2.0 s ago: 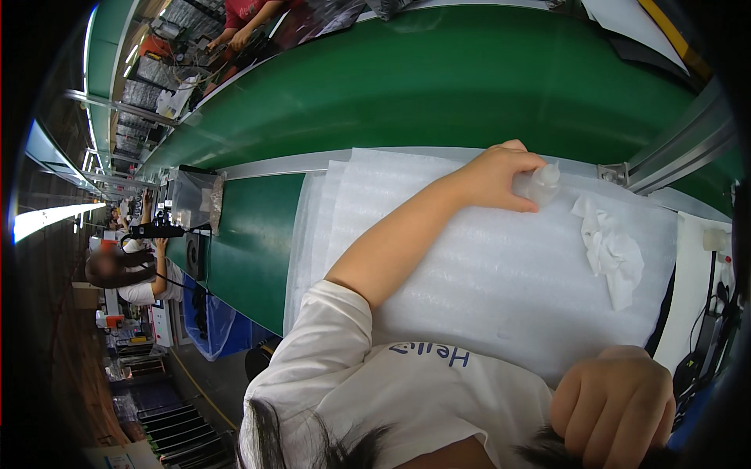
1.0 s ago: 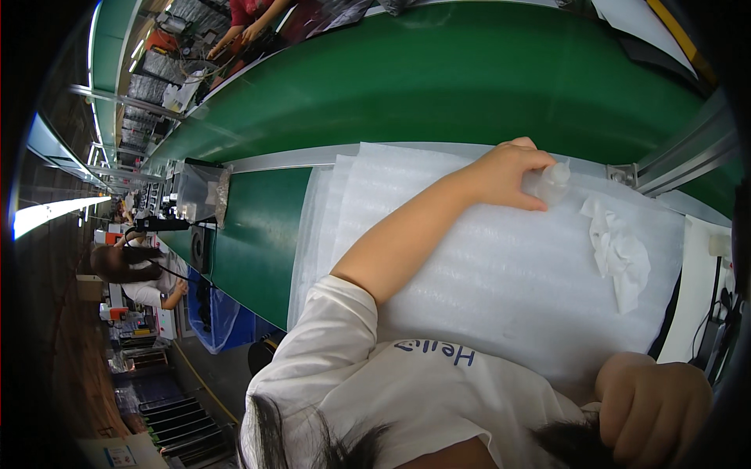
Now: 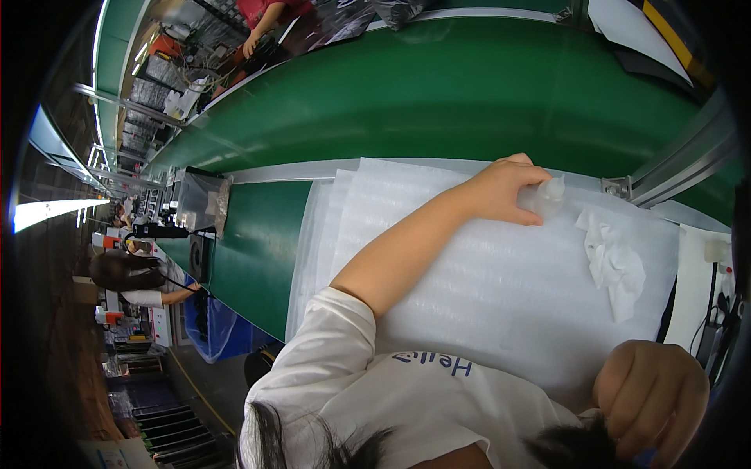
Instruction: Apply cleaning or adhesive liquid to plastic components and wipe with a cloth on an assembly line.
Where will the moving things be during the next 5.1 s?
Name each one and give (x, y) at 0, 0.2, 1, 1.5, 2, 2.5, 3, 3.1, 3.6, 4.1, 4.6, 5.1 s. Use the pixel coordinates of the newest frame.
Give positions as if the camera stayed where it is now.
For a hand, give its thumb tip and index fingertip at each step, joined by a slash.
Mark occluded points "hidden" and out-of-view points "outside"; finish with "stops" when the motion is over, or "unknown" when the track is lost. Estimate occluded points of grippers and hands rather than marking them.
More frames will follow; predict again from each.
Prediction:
translucent squeeze bottle with nozzle: (544, 197) (547, 196) (570, 185) (564, 184) (528, 147) (531, 180) (546, 210) (545, 211) (537, 214) (532, 209) (532, 216) (531, 220)
crumpled white cloth: (613, 263) (613, 263) (613, 263) (613, 263) (613, 263) (599, 199) (610, 184) (609, 184) (603, 192) (607, 192) (595, 202) (579, 213)
left hand: (536, 225)/(550, 195) (540, 226)/(553, 195) (562, 256)/(569, 178) (558, 250)/(562, 179) (541, 182)/(532, 153) (537, 209)/(535, 173) (538, 237)/(551, 188) (537, 238)/(552, 189) (535, 238)/(552, 191) (540, 236)/(551, 191) (548, 247)/(552, 204) (551, 255)/(560, 214)

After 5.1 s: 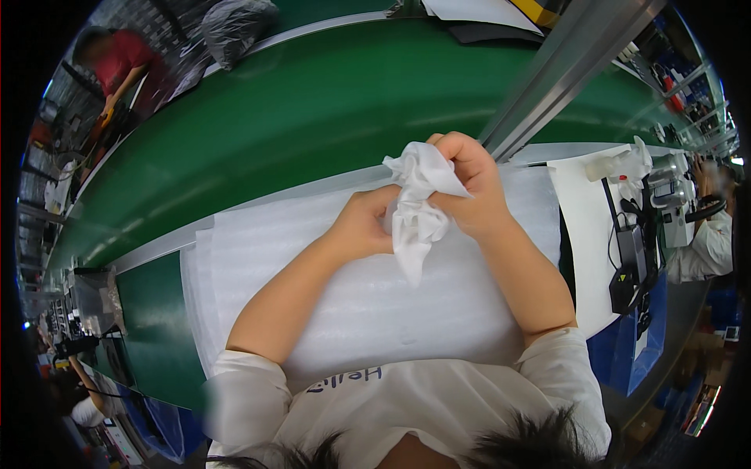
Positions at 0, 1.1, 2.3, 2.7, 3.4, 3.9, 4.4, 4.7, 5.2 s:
translucent squeeze bottle with nozzle: (390, 218) (394, 223) (398, 256) (405, 253) (402, 249) (406, 258) (407, 260) (399, 265) (399, 266)
crumpled white cloth: (420, 199) (427, 200) (438, 251) (442, 259) (430, 263) (435, 268) (436, 274) (427, 282) (435, 281)
left hand: (421, 243)/(418, 202) (423, 251)/(433, 213) (401, 304)/(428, 265) (409, 295)/(433, 253) (411, 292)/(433, 248) (409, 298)/(439, 258) (408, 301)/(431, 267) (398, 301)/(430, 268) (375, 294)/(429, 273)
right hand: (426, 200)/(430, 167) (437, 185)/(461, 160) (443, 230)/(429, 203) (443, 235)/(437, 217) (439, 244)/(430, 213) (439, 242)/(439, 223) (440, 244)/(438, 233) (437, 252)/(428, 233) (442, 249)/(430, 234)

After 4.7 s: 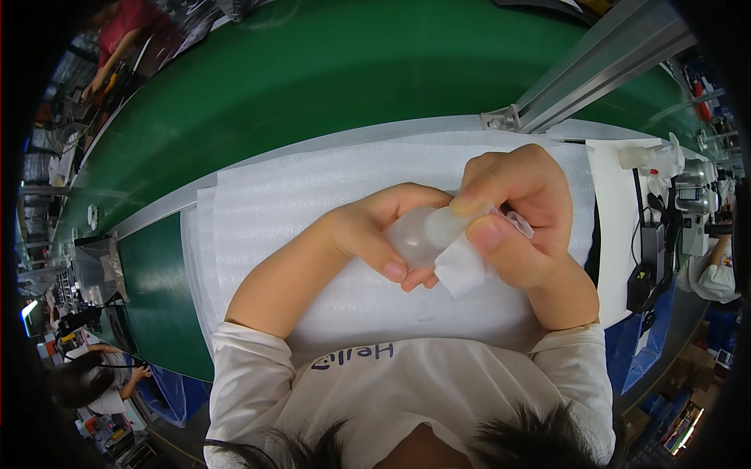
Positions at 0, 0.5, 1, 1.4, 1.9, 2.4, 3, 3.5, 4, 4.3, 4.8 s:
translucent squeeze bottle with nozzle: (424, 234) (425, 235) (424, 229) (427, 227) (434, 219) (430, 211) (420, 200) (419, 202) (434, 184) (426, 175) (406, 174)
crumpled white cloth: (462, 263) (472, 262) (464, 258) (460, 253) (480, 237) (485, 199) (455, 218) (456, 232) (461, 205) (439, 239) (453, 256)
left hand: (421, 276)/(457, 240) (397, 268)/(456, 245) (395, 259)/(451, 239) (415, 268)/(460, 227) (427, 265)/(465, 217) (414, 270)/(454, 234) (417, 219)/(465, 173) (423, 244)/(452, 178) (434, 216)/(452, 171) (440, 182)/(446, 144) (410, 265)/(415, 139)
right hand: (476, 228)/(467, 204) (483, 224)/(470, 205) (470, 222)/(464, 207) (469, 222)/(470, 214) (490, 208)/(483, 187) (501, 156)/(476, 142) (470, 189)/(443, 177) (473, 207)/(445, 201) (487, 185)/(467, 152) (457, 210)/(431, 158) (441, 256)/(400, 216)

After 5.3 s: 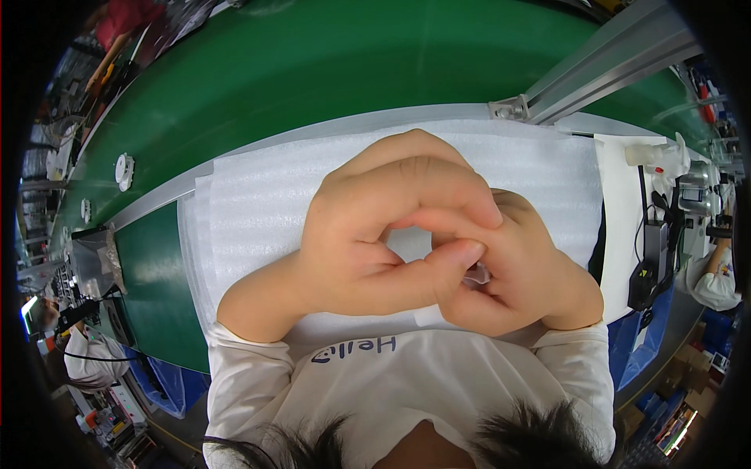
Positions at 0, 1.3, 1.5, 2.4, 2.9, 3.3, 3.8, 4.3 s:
crumpled white cloth: (434, 314) (428, 328) (429, 325) (425, 317) (424, 306) stops
left hand: (459, 247)/(483, 220) (462, 258)/(452, 247) (461, 250)/(451, 240) (442, 238)/(465, 226) (453, 232)/(459, 227) (457, 226)/(450, 225) (440, 227)/(432, 236) (445, 228)/(443, 228)
right hand: (447, 271)/(414, 229) (434, 287)/(419, 249) (436, 283)/(416, 243) (434, 271)/(419, 241) (432, 263)/(433, 240) (434, 252)/(435, 219) (442, 258)/(429, 217) (442, 265)/(439, 230)

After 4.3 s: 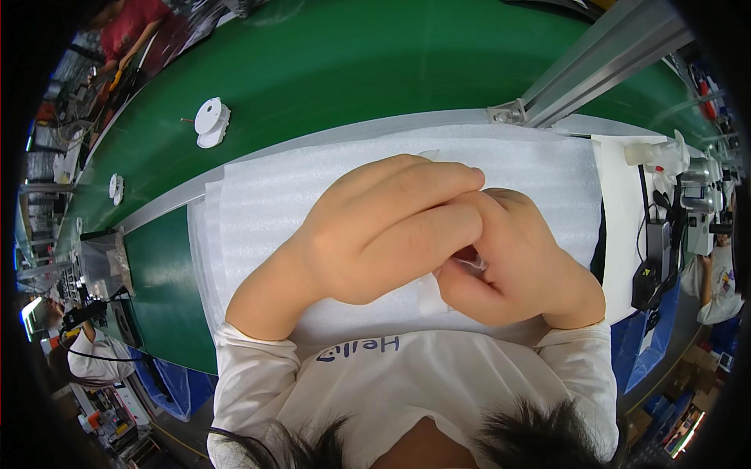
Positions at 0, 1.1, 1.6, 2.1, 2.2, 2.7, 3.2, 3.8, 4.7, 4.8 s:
translucent squeeze bottle with nozzle: (428, 155) (428, 155) (428, 155) (428, 155) (428, 155) (428, 155) (428, 155) (428, 155) (428, 155) (402, 161)
crumpled white cloth: (432, 298) (429, 308) (427, 306) (428, 301) (426, 302) (429, 311) (437, 331) (448, 349) (546, 192) (546, 192)
round white plastic component with red wire: (211, 122) (211, 122) (211, 122) (211, 122) (211, 122) (211, 122) (211, 122) (211, 122) (363, 82) (353, 85)
left hand: (447, 226)/(445, 225) (440, 239)/(442, 222) (439, 236)/(452, 214) (435, 226)/(437, 217) (436, 232)/(450, 212) (434, 234)/(448, 222) (429, 241)/(443, 226) (408, 241)/(394, 227) (370, 103)/(343, 72) (371, 104)/(334, 72)
right hand: (446, 262)/(441, 228) (441, 275)/(428, 233) (438, 269)/(435, 231) (437, 267)/(437, 230) (437, 266)/(434, 229) (439, 276)/(427, 237) (440, 288)/(419, 247) (439, 313)/(386, 257) (448, 225)/(411, 202) (439, 216)/(396, 186)

